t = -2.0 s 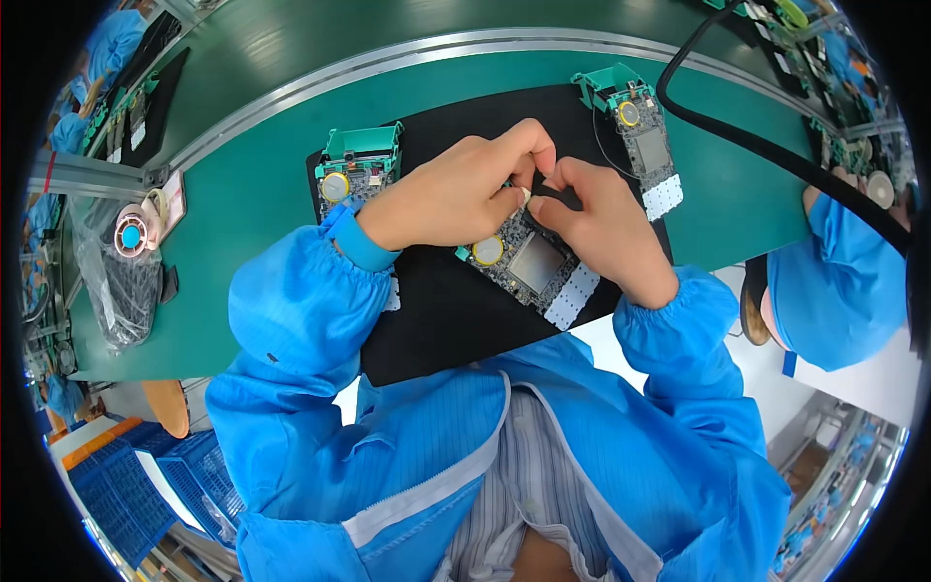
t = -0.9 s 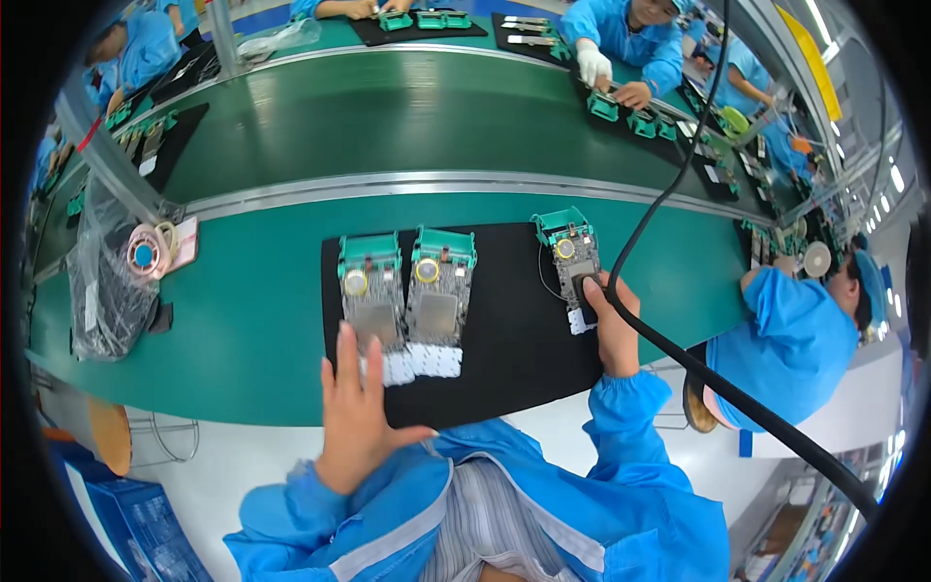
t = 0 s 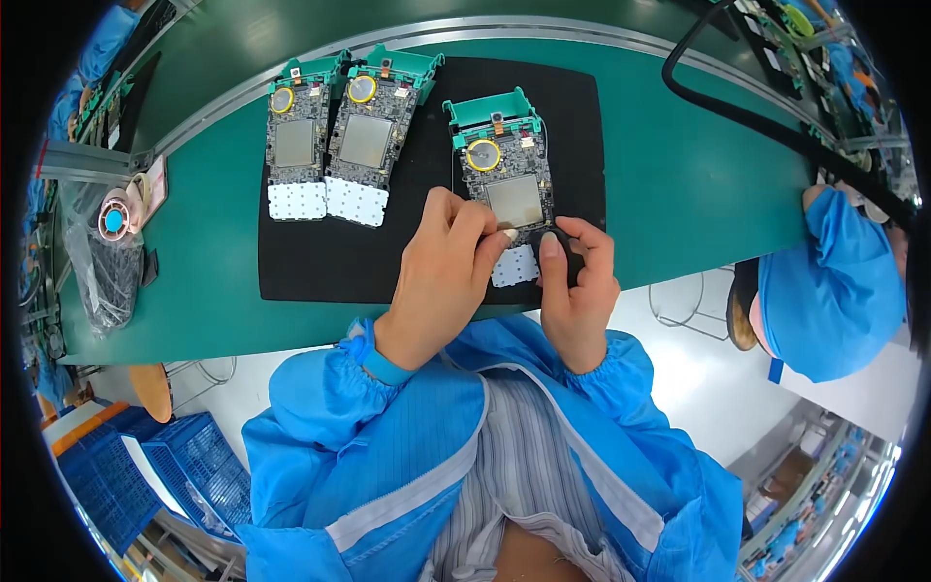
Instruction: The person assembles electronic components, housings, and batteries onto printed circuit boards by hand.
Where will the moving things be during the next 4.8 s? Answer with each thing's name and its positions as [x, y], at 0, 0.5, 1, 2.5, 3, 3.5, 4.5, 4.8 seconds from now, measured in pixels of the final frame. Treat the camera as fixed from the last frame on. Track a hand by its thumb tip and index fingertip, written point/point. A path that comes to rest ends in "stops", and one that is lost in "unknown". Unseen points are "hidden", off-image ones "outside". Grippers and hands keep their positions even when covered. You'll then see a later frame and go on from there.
circuit board with green housing: [508, 189] [508, 170] [557, 213] [583, 205] [589, 214] [559, 181] [533, 177] [539, 169]
small flat black pressing tool: [564, 255] [558, 231] [624, 250] [623, 205] hidden hidden [539, 202] [552, 191]
left hand: [503, 239]/[488, 230] [501, 221]/[487, 212] [470, 231]/[536, 148] [517, 191]/[567, 170] [527, 200]/[569, 167] [518, 199]/[551, 140] [494, 218]/[501, 239] [497, 212]/[502, 236]
right hand: [544, 244]/[561, 222] [538, 219]/[551, 199] [582, 292]/[596, 245] [598, 198]/[607, 174] [628, 213]/[631, 185] [594, 216]/[606, 206] [522, 236]/[530, 225] [528, 226]/[539, 215]

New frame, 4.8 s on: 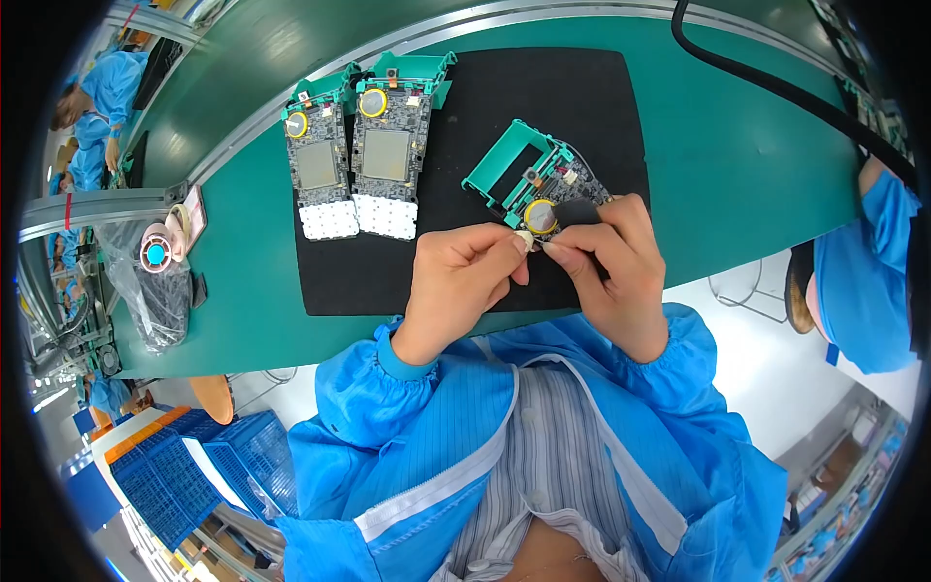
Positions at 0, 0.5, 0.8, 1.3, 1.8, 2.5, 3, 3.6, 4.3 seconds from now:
circuit board with green housing: [560, 189] [561, 195] [558, 209] [552, 204] [565, 218] [579, 207] [572, 213] [540, 239] [539, 231]
small flat black pressing tool: [576, 214] [568, 249] [562, 274] [555, 265] [621, 258] [593, 269] [583, 278] hidden hidden
left hand: [520, 239]/[527, 264] [519, 242]/[528, 260] [512, 245]/[522, 261] [506, 241]/[517, 259] [519, 251]/[527, 269] [550, 242]/[545, 263] unknown
right hand: [553, 252]/[563, 241] [554, 244]/[563, 241] [543, 261]/[550, 236] [540, 254]/[544, 229] [564, 278]/[578, 269] [575, 275]/[592, 243] [566, 280]/[580, 242] [616, 275]/[604, 262] [570, 336]/[560, 324]

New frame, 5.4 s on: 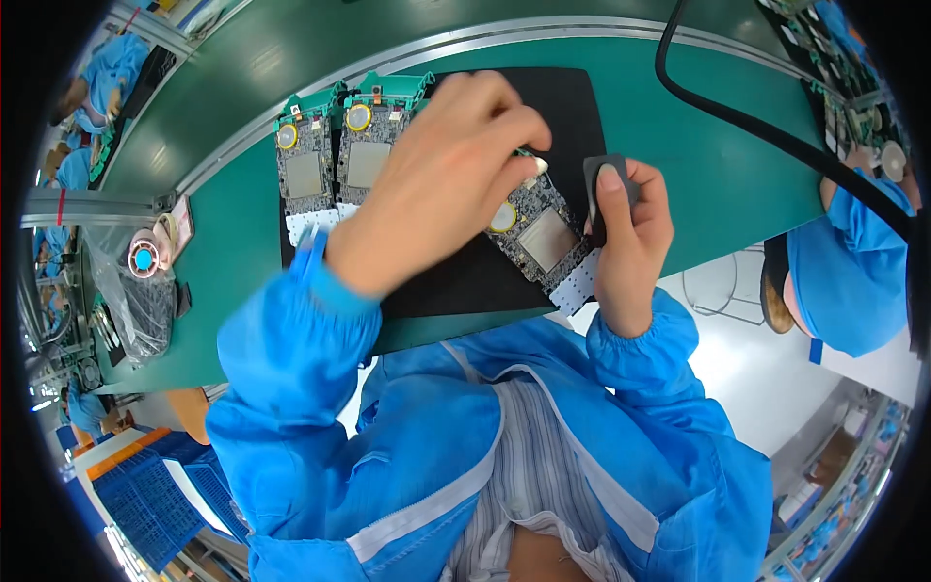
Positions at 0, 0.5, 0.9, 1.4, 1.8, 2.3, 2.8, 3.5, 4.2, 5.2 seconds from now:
circuit board with green housing: [307, 169] [307, 169] [307, 169] [307, 169] [307, 169] [307, 169] [307, 169] [307, 169] outside outside
circuit board with green housing: [372, 148] [372, 148] [372, 148] [372, 148] [372, 148] [372, 148] [372, 148] [372, 148] [622, 4] outside
circuit board with green housing: [538, 233] [540, 215] [533, 199] [528, 201] [518, 205] [512, 216] [497, 239] [418, 157] [677, 11] outside
black foam mat: [444, 196] [444, 196] [444, 196] [444, 196] [444, 196] [444, 196] [444, 196] [447, 192] [630, 46] outside
small flat black pressing tool: [607, 186] [582, 190] [575, 174] [567, 172] [561, 175] [552, 180] [566, 192] [578, 179] [772, 69] hidden
left hand: [523, 169]/[526, 149] [536, 165]/[533, 145] [526, 152]/[526, 135] [528, 147]/[539, 120] [516, 152]/[521, 129] [507, 162]/[515, 139] [456, 156]/[475, 128] [307, 339]/[224, 238] [583, 34]/outside outside
right hand: [602, 177]/[605, 172] [568, 181]/[575, 175] [555, 168]/[563, 166] [554, 160]/[563, 162] [547, 166]/[552, 164] [535, 172]/[549, 175] [550, 182]/[556, 184] [548, 170]/[559, 149] [768, 45]/[762, 51] outside/[779, 7]

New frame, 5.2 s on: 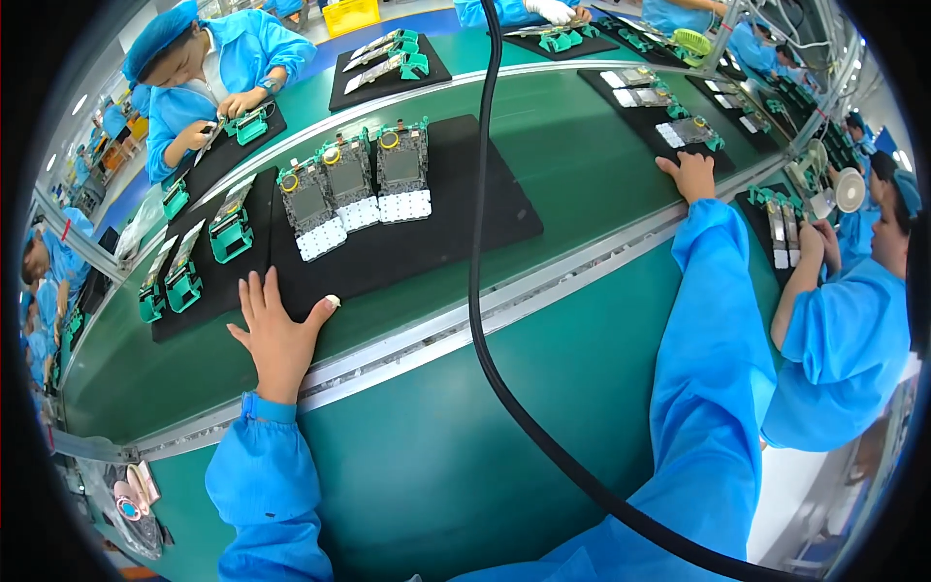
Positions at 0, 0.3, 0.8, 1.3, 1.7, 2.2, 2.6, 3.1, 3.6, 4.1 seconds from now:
circuit board with green housing: [308, 207] [281, 249] [281, 249] [281, 249] [281, 249] hidden hidden hidden hidden hidden
black foam mat: [400, 211] [387, 225] stops
black foam mat: [658, 116] [645, 124] [647, 358] [595, 463] [405, 433] [357, 420] stops
circuit board with green housing: [630, 79] [614, 83] [575, 510] outside [214, 578] [165, 476] [190, 467] [192, 441] [178, 447] [170, 465]
circuit board with green housing: [644, 97] [635, 107] [642, 361] [586, 515] [374, 473] [344, 420] [370, 401] stops
circuit board with green housing: [688, 132] [686, 143] [699, 379] [669, 482] [493, 390] [433, 372] stops
small flat black pressing tool: hidden hidden hidden hidden outside [311, 526] [257, 480] [253, 457] [240, 462] [245, 490]
left hand: [326, 304]/[270, 271] [538, 476]/[527, 389] [481, 495]/[451, 424] [441, 570]/[418, 546] [267, 567]/[250, 553] [223, 479]/[213, 467] [242, 469]/[237, 465] [243, 451]/[238, 451] [230, 457]/[225, 454] [207, 458]/[199, 439]
right hand: [655, 161]/[678, 157] [671, 169]/[681, 177] [633, 547]/[647, 550] outside outside [259, 507]/[245, 492] [256, 480]/[255, 467] [253, 453]/[249, 445] [240, 459]/[236, 449] [243, 496]/[238, 482]

